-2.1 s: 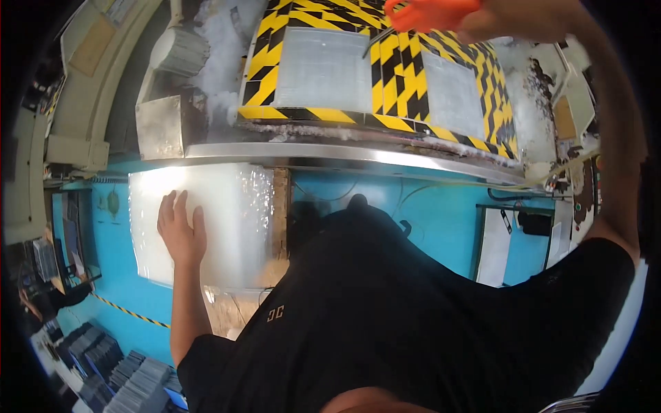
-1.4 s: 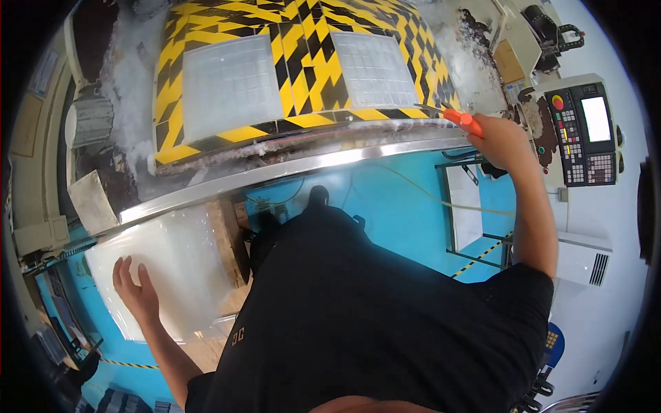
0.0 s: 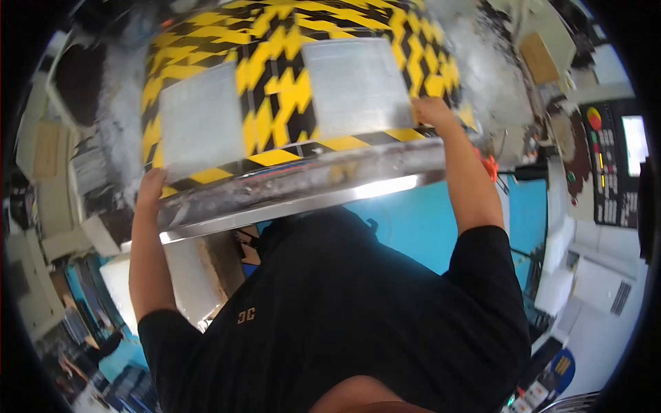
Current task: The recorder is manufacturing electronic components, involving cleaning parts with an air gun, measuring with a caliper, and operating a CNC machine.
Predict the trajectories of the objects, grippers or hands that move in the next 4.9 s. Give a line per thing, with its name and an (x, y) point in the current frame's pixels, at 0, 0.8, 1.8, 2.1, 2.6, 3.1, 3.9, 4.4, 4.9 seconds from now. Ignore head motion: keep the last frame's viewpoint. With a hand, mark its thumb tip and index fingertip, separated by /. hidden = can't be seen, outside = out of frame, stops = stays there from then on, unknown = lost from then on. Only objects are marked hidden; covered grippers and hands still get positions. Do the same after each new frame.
orange air gun: (489, 165) (489, 165) (489, 165) (474, 151) (319, 323) (295, 385) (172, 150) (259, 205) (409, 169)
machined clear plastic sheet: (201, 122) (198, 128) (171, 398) (214, 412) (267, 369) hidden hidden hidden hidden
machined clear plastic sheet: (356, 88) (347, 81) (167, 352) (211, 398) (268, 366) hidden hidden hidden hidden
left hand: (165, 172)/(166, 176) (161, 155)/(165, 156) (142, 412)/(128, 401) outside (270, 379)/(263, 382) (167, 330)/(162, 322) (146, 306)/(132, 300) stops
right hand: (419, 102)/(421, 110) (409, 78)/(407, 77) (432, 190)/(435, 194) (460, 143)/(467, 133) (377, 267)/(373, 233) (325, 374)/(323, 346) (203, 149)/(213, 130) (295, 208)/(299, 190) (425, 188)/(437, 174)

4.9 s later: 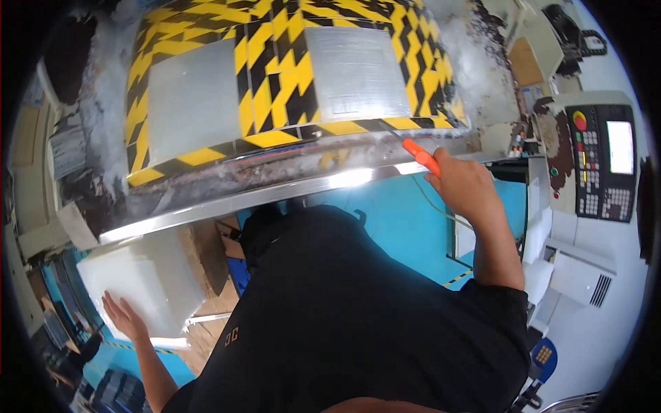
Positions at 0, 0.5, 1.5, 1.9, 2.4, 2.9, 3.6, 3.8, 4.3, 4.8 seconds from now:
orange air gun: (420, 156) (358, 107) (247, 91) (446, 104) (463, 125) (472, 163) stops
blank clear plastic sheet: hidden hidden hidden hidden (131, 292) (136, 301) (218, 163) (248, 138) (355, 75) (353, 76)
blank clear plastic sheet: hidden hidden hidden hidden (131, 292) (136, 301) (222, 187) (226, 172) (197, 177) (207, 187)
left hand: (120, 299)/(106, 291) (121, 300)/(107, 292) (124, 292)/(108, 284) (122, 298)/(107, 293) (142, 336)/(145, 335) (156, 348)/(154, 337) (160, 252)/(163, 240) (135, 223)/(142, 206) (129, 223)/(137, 210) (137, 220)/(143, 210)
right hand: (433, 176)/(444, 163) (372, 129)/(384, 117) (263, 110)/(279, 100) (441, 121)/(443, 116) (457, 126)/(457, 127) (348, 271)/(351, 256) (301, 163)/(277, 150) (350, 116)/(334, 107) (407, 79)/(402, 79) (384, 93)/(407, 79)

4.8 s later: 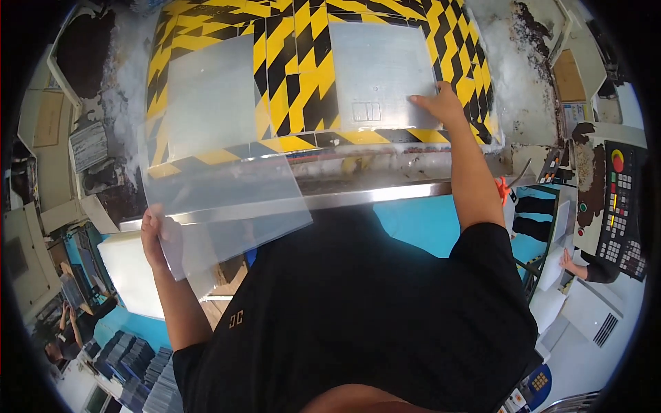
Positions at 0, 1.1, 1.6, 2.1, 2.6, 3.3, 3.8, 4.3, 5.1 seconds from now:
blank clear plastic sheet: (222, 186) (230, 180) (226, 178) (211, 128) (218, 102) (219, 101) (217, 101) (209, 96) (209, 96)
left hand: (152, 219)/(159, 207) (157, 211)/(166, 200) (147, 197)/(158, 185) (142, 152)/(151, 139) (170, 135)/(168, 117) (177, 158)/(177, 124) (173, 157)/(175, 124) (192, 161)/(190, 142) (254, 123)/(236, 95)
right hand: (414, 99)/(441, 85) (413, 101)/(439, 90) (413, 101)/(442, 85) (305, 83)/(315, 75) (251, 99)/(260, 92) (252, 100)/(261, 93) (293, 109)/(310, 94) (536, 181)/(531, 187) (530, 156)/(552, 161)

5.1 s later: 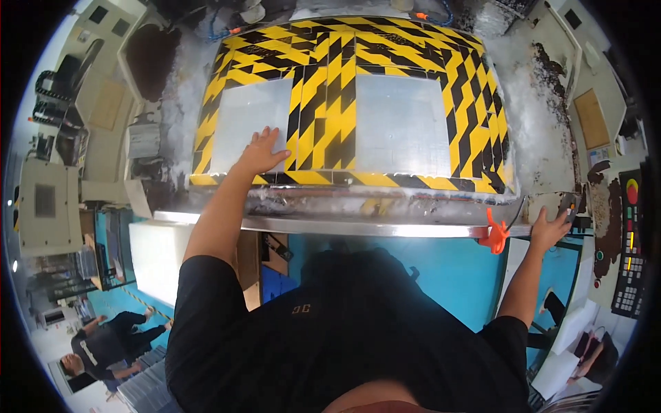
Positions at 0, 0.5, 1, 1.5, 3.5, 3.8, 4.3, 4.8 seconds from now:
metal dial caliper: (226, 304) (226, 304) (226, 304) (226, 304) (226, 304) (226, 304) (230, 309) (130, 283)
left hand: (287, 155)/(277, 129) (403, 152)/(402, 113) (422, 268)/(437, 238) (324, 391)/(329, 387) (109, 390)/(103, 385) (141, 357)/(140, 351) (140, 338)/(142, 336) (133, 308)/(132, 300)
right hand: (547, 207)/(569, 210) (548, 214)/(570, 219) (551, 200)/(573, 204) (393, 301)/(400, 292) (203, 349)/(209, 345) (206, 313)/(211, 313) (226, 305)/(228, 302) (132, 286)/(134, 281)

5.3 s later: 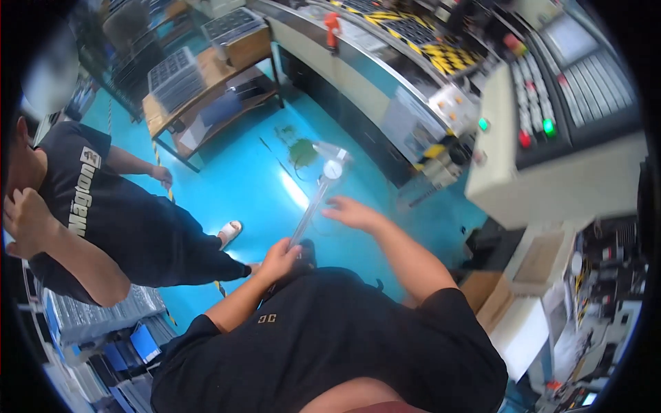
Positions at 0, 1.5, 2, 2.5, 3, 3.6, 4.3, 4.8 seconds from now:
metal dial caliper: (317, 198) (201, 56) (205, 49) (211, 58) (212, 79) stops
orange air gun: (332, 29) (242, 38) (262, 56) (285, 90) (312, 132) (302, 75) (368, 44) (295, 8)
left hand: (301, 246)/(299, 249) (204, 78)/(204, 83) (214, 57)/(214, 64) (221, 64)/(220, 70) (225, 86)/(223, 90) (253, 80)/(256, 83) (238, 102)/(239, 103) (228, 41)/(229, 42)
right hand: (323, 212)/(328, 202) (243, 46)/(254, 45) (263, 63)/(274, 65) (301, 100)/(313, 106) (308, 137)/(318, 146) (299, 78)/(306, 87) (364, 44)/(376, 47) (292, 12)/(299, 9)

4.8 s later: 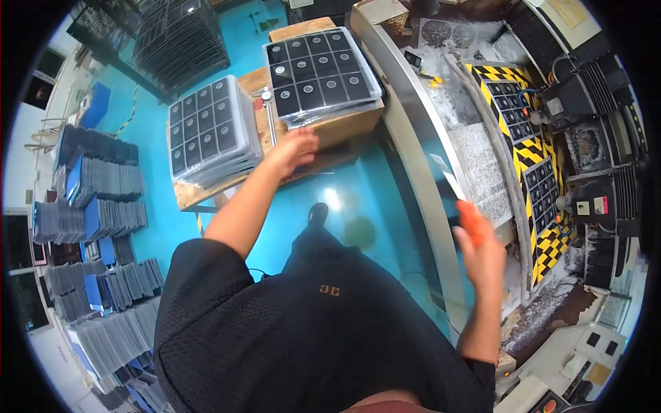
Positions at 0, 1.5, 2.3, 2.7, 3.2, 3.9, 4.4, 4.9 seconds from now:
orange air gun: (471, 221) (578, 229) (577, 187) (572, 165) (545, 285) (489, 330) stops
left hand: (313, 138)/(313, 131) (293, 148)/(289, 157) (316, 171)/(315, 174) (311, 190)/(312, 191) (335, 170)/(335, 172) (360, 154)/(363, 156) (339, 185)/(332, 187) (308, 239)/(306, 237)
right hand: (461, 232)/(474, 217) (572, 237)/(572, 251) (573, 197)/(574, 208) (567, 176)/(569, 188) (537, 283)/(531, 291) (359, 251)/(358, 253) (325, 272)/(328, 269) (314, 319)/(310, 316)

